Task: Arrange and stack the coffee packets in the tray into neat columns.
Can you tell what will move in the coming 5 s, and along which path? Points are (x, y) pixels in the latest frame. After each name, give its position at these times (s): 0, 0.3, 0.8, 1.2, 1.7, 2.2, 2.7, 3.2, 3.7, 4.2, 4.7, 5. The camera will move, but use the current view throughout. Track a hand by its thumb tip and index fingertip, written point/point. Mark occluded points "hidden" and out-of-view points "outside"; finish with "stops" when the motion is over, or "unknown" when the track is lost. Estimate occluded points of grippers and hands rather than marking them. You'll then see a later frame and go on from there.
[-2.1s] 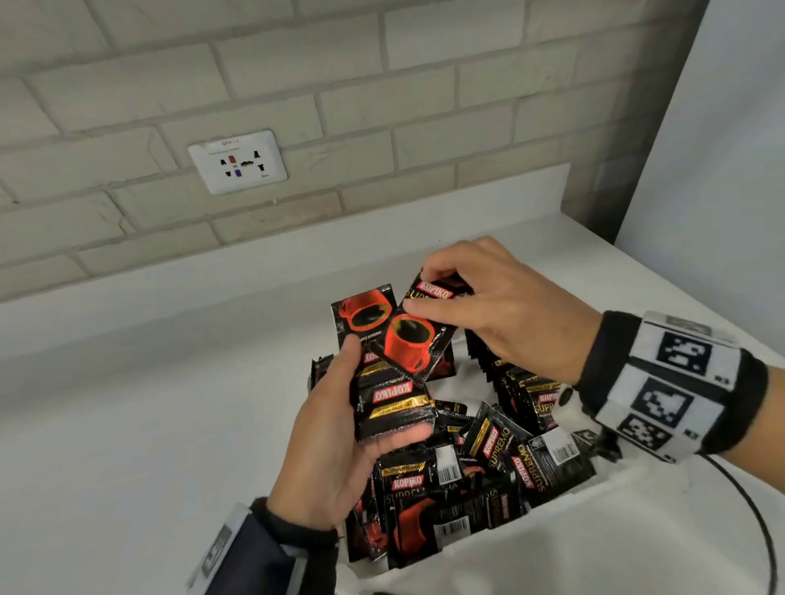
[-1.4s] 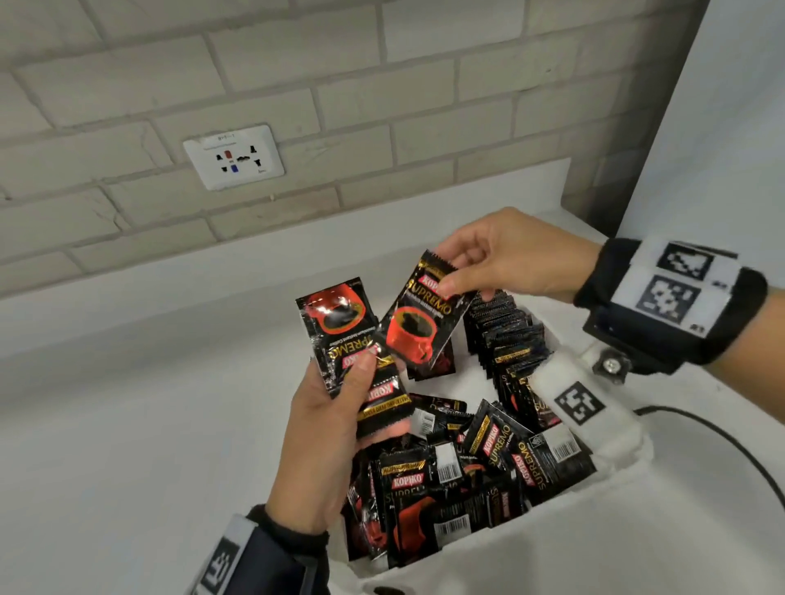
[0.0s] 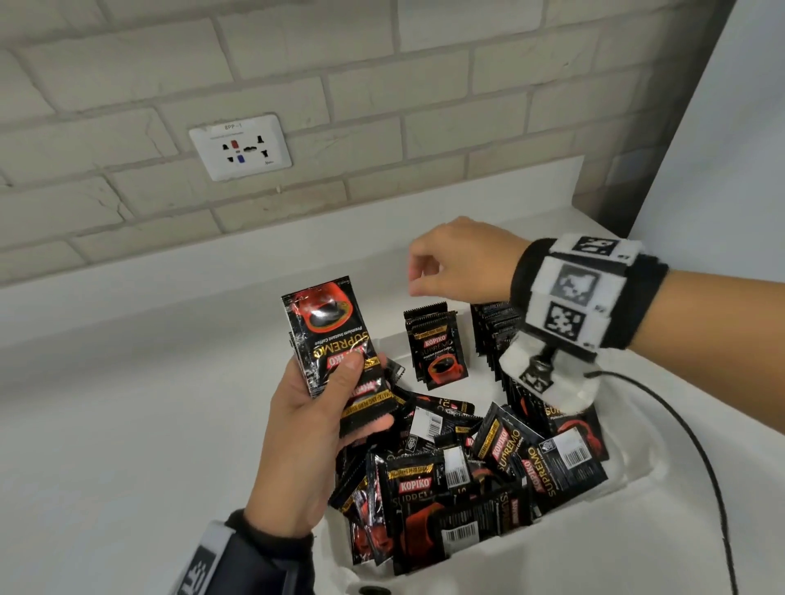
small stack of black coffee packets: (337, 350) (384, 337) (393, 348) (404, 349) (411, 366) (413, 347) (443, 346) (460, 318) (442, 352) (450, 353) (455, 360) hidden
black coffee packet: hidden hidden hidden hidden hidden hidden hidden (376, 355) (360, 331) (392, 341) (418, 347) (444, 364)
left hand: (358, 360)/(361, 336) (413, 361)/(388, 327) (377, 336)/(382, 316) (381, 338)/(410, 317) (441, 367)/(441, 343) (412, 345)/(415, 329) (430, 379)/(435, 353) (370, 365)/(382, 351) (357, 333)/(368, 327) (393, 352)/(387, 341) (418, 352)/(398, 356) (436, 364)/(430, 356)
right hand: (403, 284)/(408, 281) (371, 346)/(369, 335) (402, 368)/(392, 327) (399, 367)/(395, 346) (422, 373)/(415, 356) (420, 335)/(423, 293) (438, 330)/(431, 304) (451, 297)/(445, 279) (432, 345)/(433, 323) (434, 338)/(446, 319) (424, 331)/(457, 317) (430, 326)/(470, 301)

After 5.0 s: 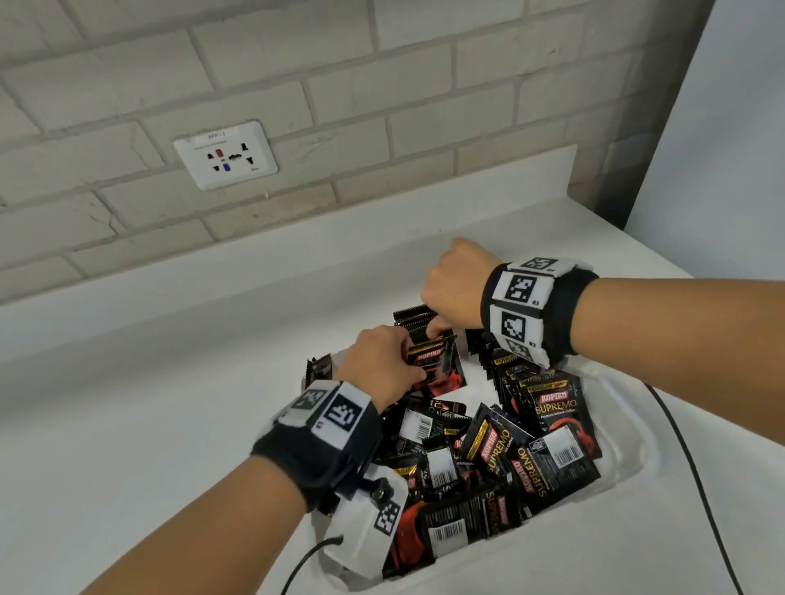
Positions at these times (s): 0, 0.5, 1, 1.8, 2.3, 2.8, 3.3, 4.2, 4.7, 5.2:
large bunch of black coffee packets: (476, 472) (476, 472) (476, 472) (476, 472) (542, 483) (536, 479) (537, 479) (537, 476) (537, 476) (465, 387)
left hand: (424, 366)/(418, 358) (430, 357)/(418, 342) (431, 349)/(393, 296) (525, 468)/(497, 376) (534, 476)/(502, 383) (524, 486)/(506, 411) (515, 499)/(496, 406) (505, 489)/(508, 425) (505, 486)/(511, 415) (455, 389)/(458, 338)
right hand: (417, 328)/(456, 301) (437, 346)/(442, 328) (421, 336)/(439, 309) (652, 385)/(610, 370) (711, 411)/(701, 401) (585, 428)/(576, 431) (576, 407)/(523, 419) (571, 420)/(576, 435) (562, 420)/(543, 443) (568, 286)/(526, 270)

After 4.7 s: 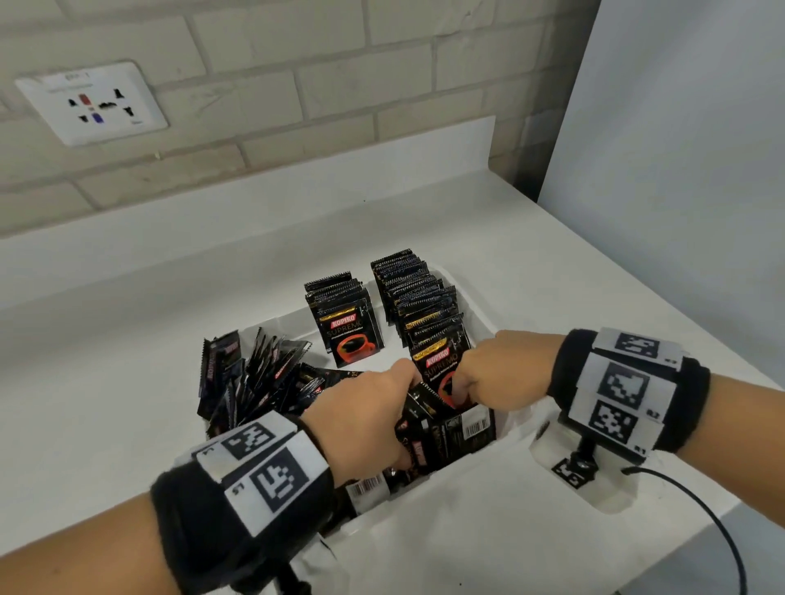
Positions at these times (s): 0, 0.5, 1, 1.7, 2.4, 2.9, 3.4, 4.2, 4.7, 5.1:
large bunch of black coffee packets: (432, 436) (342, 348) (332, 357) (254, 309) (174, 355) (184, 354) (204, 352) (243, 335) (262, 352) (269, 367)
black coffee packet: hidden hidden (349, 452) (356, 370) (409, 270) (360, 320) (351, 339) (344, 337) (337, 336) hidden
black coffee packet: hidden hidden hidden (256, 325) (156, 382) (168, 376) (193, 373) (256, 353) (282, 252) (279, 323)
black coffee packet: hidden (391, 260) (328, 272) (188, 256) (82, 311) (97, 304) (124, 299) (200, 282) (227, 296) (246, 290)
left hand: (412, 448)/(420, 380) (350, 357)/(357, 305) (345, 345)/(347, 309) (249, 287)/(257, 269) (145, 336)/(170, 311) (162, 335)/(182, 308) (182, 334)/(202, 306) (259, 323)/(263, 294) (256, 331)/(267, 307) (274, 335)/(290, 306)
right hand: (467, 381)/(453, 404) (451, 245)/(419, 232) (328, 247)/(297, 232) (347, 400)/(345, 329) (404, 286)/(409, 217) (348, 291)/(342, 290) (359, 301)/(359, 305) (268, 351)/(273, 289) (325, 264)/(341, 249) (347, 347)/(303, 326)

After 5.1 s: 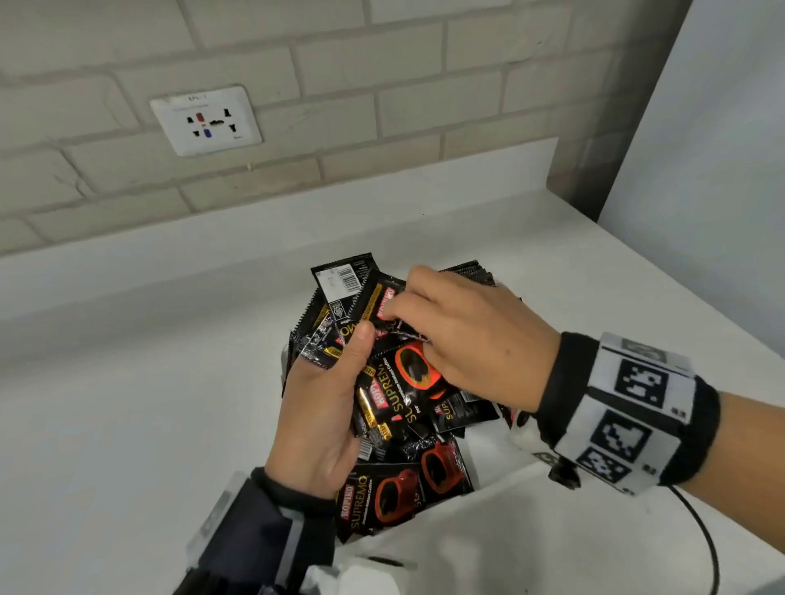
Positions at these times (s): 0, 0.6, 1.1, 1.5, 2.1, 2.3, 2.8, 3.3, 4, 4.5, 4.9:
large bunch of black coffee packets: (362, 356) (368, 359) (286, 329) (286, 326) (333, 345) (371, 359) (382, 378) (366, 370) (338, 339) (288, 322) (291, 324)
black coffee packet: (390, 313) (419, 335) (430, 322) (420, 340) (426, 333) (426, 333) hidden hidden hidden hidden hidden
black coffee packet: (348, 285) (367, 287) (263, 274) (264, 276) (324, 293) (370, 302) (389, 307) (396, 310) (416, 313) (430, 345) (419, 342)
few black coffee packets: hidden hidden hidden hidden hidden hidden hidden hidden (330, 310) (275, 290) (278, 292)
left hand: (374, 326)/(380, 303) (387, 338)/(381, 311) (284, 311)/(280, 283) (288, 313)/(281, 281) (340, 331)/(341, 303) (382, 342)/(384, 312) (390, 350)/(390, 322) (368, 333)/(382, 312) (359, 333)/(350, 301) (295, 310)/(290, 278) (297, 310)/(292, 278)
right hand: (429, 344)/(392, 322) (388, 314)/(376, 257) (433, 300)/(427, 289) (423, 306)/(419, 312) (380, 260)/(381, 242) (346, 285)/(366, 269) (381, 293)/(394, 277) (436, 336)/(411, 344) (412, 283)/(403, 264) (427, 324)/(421, 321) (426, 313)/(418, 316)

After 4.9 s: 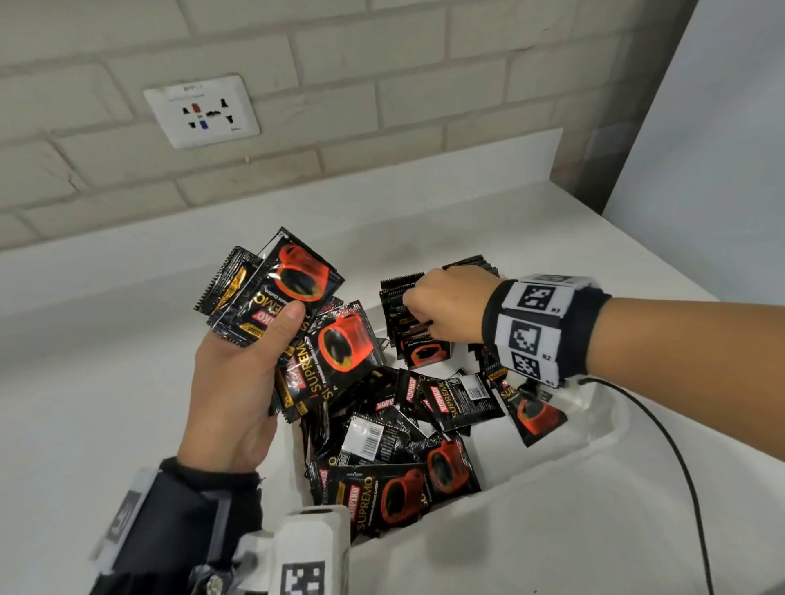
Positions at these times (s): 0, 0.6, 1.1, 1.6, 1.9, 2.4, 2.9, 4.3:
large bunch of black coffee packets: (293, 323) (338, 337) (376, 361) (351, 339) (330, 316) (343, 329) (377, 369) (331, 331)
few black coffee packets: (280, 290) (325, 302) (375, 304) (398, 233) (391, 344) (384, 387) (388, 324) (455, 284)
left hand: (299, 308)/(294, 275) (350, 324)/(345, 296) (398, 355)/(386, 314) (353, 320)/(348, 298) (357, 315)/(351, 292) (355, 305)/(377, 311) (334, 303)/(391, 299) (336, 345)/(333, 320)
right hand: (431, 310)/(423, 313) (358, 253)/(363, 239) (380, 282)/(373, 260) (419, 248)/(422, 210) (401, 341)/(395, 336) (383, 373)/(379, 350) (375, 321)/(379, 303) (456, 275)/(449, 271)

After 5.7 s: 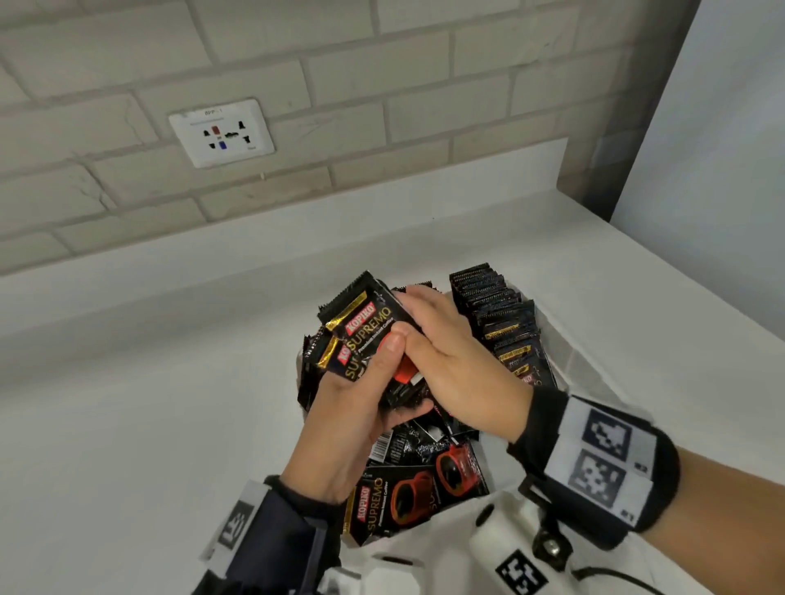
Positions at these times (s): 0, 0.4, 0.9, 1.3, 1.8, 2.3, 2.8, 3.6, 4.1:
large bunch of black coffee packets: (368, 340) (387, 345) (372, 351) (365, 353) (357, 343) (351, 337) (383, 352) (371, 345) (350, 349)
black coffee packet: (378, 325) (403, 339) (434, 354) (438, 347) (429, 324) (507, 245) (505, 340) (439, 317) (426, 291)
left hand: (402, 340)/(417, 319) (426, 359)/(418, 326) (391, 349)/(419, 335) (368, 344)/(383, 332) (388, 340)/(380, 312) (362, 340)/(355, 316) (388, 361)/(413, 361) (384, 348)/(395, 322) (378, 353)/(368, 321)
right hand: (393, 319)/(379, 286) (374, 335)/(380, 269) (419, 317)/(409, 291) (436, 313)/(437, 303) (434, 301)/(428, 270) (513, 242)/(506, 206) (480, 352)/(451, 350) (419, 296)/(414, 274) (419, 261)/(410, 262)

